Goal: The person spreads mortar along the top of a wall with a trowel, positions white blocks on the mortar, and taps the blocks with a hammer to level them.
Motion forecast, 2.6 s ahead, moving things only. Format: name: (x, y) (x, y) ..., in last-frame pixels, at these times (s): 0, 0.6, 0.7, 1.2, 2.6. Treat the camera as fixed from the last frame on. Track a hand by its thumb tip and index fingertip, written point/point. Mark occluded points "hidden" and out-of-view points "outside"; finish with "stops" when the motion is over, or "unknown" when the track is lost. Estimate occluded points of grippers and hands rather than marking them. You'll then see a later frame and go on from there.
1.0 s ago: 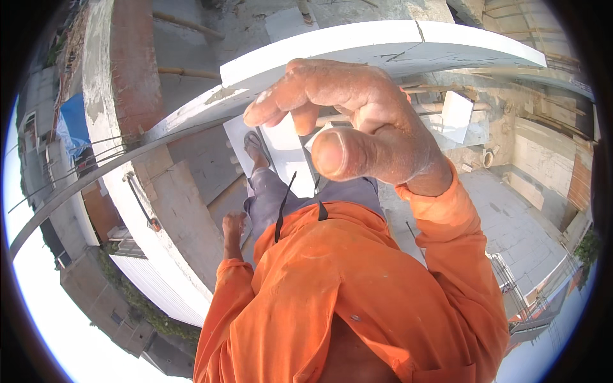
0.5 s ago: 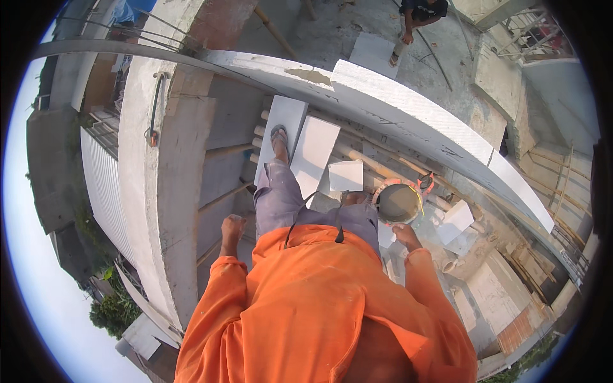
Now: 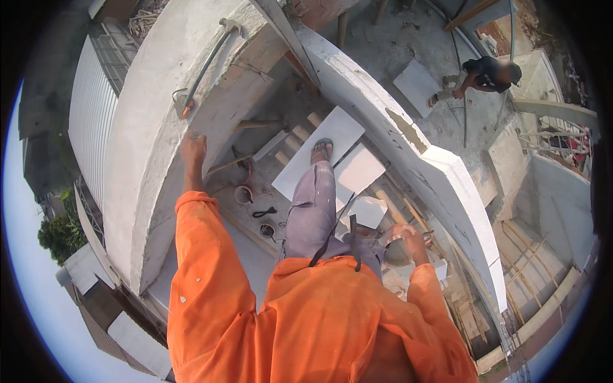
orange and black tape measure: (186, 107) (187, 109) (179, 123) (315, 193) (383, 246)
left hand: (203, 137)/(198, 133) (196, 118)/(183, 111) (194, 130)/(182, 131) (306, 211)/(319, 205) (371, 238)/(373, 228)
right hand: (404, 232)/(402, 230) (401, 241)/(403, 239) (395, 238)/(396, 236) (327, 224)/(338, 187) (362, 265)/(386, 219)

